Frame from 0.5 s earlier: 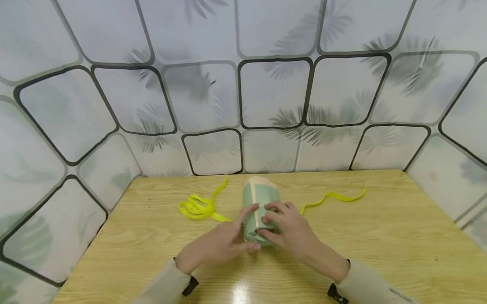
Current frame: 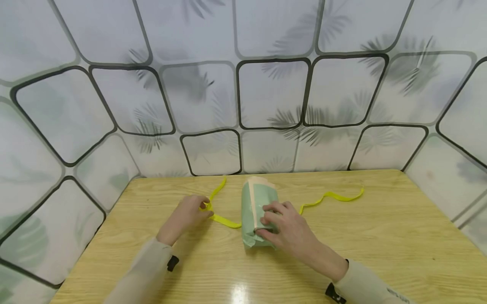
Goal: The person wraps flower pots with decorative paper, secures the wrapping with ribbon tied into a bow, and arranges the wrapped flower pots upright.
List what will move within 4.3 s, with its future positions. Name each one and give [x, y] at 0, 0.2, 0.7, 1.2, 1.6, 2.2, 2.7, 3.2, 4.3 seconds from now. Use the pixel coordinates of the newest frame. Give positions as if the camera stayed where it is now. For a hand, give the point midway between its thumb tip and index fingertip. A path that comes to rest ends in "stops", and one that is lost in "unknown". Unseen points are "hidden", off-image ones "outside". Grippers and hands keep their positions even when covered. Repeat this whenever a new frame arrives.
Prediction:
yellow ribbon: [218, 218] [215, 218] [213, 218] [222, 222] [239, 224] [237, 227] [261, 207] stops
left hand: [211, 207] [206, 208] [199, 190] [234, 174] [257, 200] [259, 234] [261, 232] stops
right hand: [260, 231] [261, 231] [261, 231] [261, 231] [261, 231] [266, 229] [273, 206] [275, 202] [311, 202]

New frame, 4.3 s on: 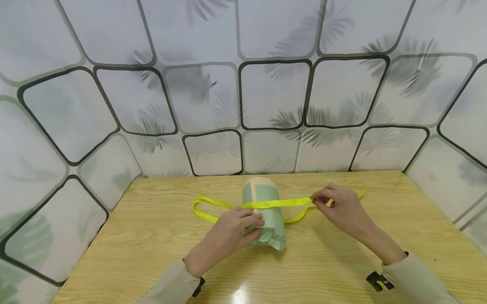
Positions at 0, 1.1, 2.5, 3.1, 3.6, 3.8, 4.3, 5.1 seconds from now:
yellow ribbon: [259, 205] [263, 205] [263, 204] [260, 205] [263, 207] [267, 209] [271, 208] [272, 208]
right hand: [312, 202] [342, 205] [319, 207] [272, 209] [286, 210] [295, 208] [313, 198] [350, 192]

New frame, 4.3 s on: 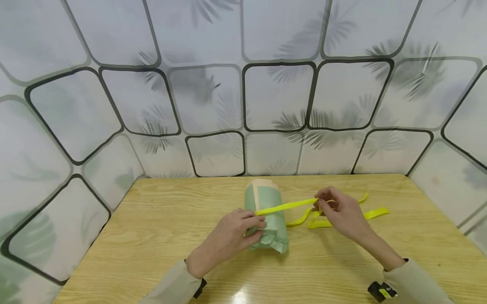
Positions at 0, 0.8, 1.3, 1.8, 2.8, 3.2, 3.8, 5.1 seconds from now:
yellow ribbon: [274, 209] [275, 209] [275, 211] [275, 211] [276, 213] [277, 213] [277, 212] [264, 209]
right hand: [315, 200] [353, 194] [352, 209] [379, 205] [396, 170] [403, 168] [315, 182] [264, 226]

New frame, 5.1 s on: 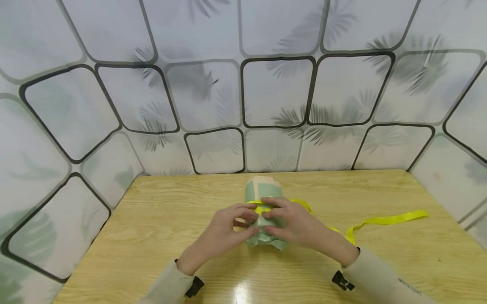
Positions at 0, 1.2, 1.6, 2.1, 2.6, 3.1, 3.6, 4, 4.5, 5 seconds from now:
yellow ribbon: [263, 207] [261, 195] [259, 195] [261, 196] [262, 196] [260, 198] [259, 203] stops
left hand: [259, 223] [222, 204] [205, 207] [218, 201] [251, 200] [244, 203] [233, 209] [226, 210] [220, 212] [217, 213]

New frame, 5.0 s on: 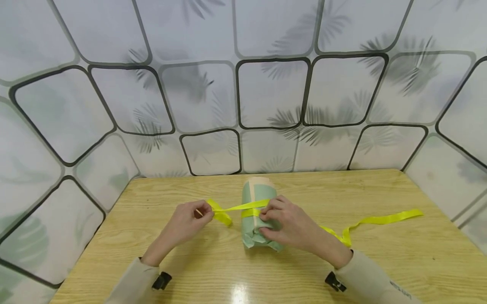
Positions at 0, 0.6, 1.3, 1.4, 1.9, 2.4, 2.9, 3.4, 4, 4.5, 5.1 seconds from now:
yellow ribbon: [254, 205] [254, 208] [257, 208] [257, 207] [259, 202] [258, 198] [257, 203] [255, 204] [255, 204] [256, 203] [264, 204]
left hand: [213, 215] [228, 197] [236, 202] [240, 201] [261, 189] [256, 181] [225, 173] [194, 197] [179, 206] [189, 204] [261, 206]
right hand: [260, 226] [260, 227] [264, 223] [264, 225] [258, 220] [260, 222] [261, 224] [261, 224] [262, 225] [263, 218] [269, 213]

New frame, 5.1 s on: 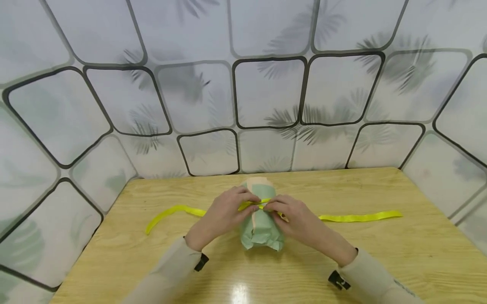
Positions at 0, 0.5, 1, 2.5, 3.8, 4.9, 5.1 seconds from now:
left hand: [259, 206] [255, 208] [254, 209] [259, 205] [255, 202] [249, 208] [244, 211]
right hand: [266, 213] [269, 205] [270, 196] [267, 200] [267, 204] [276, 214] [280, 217]

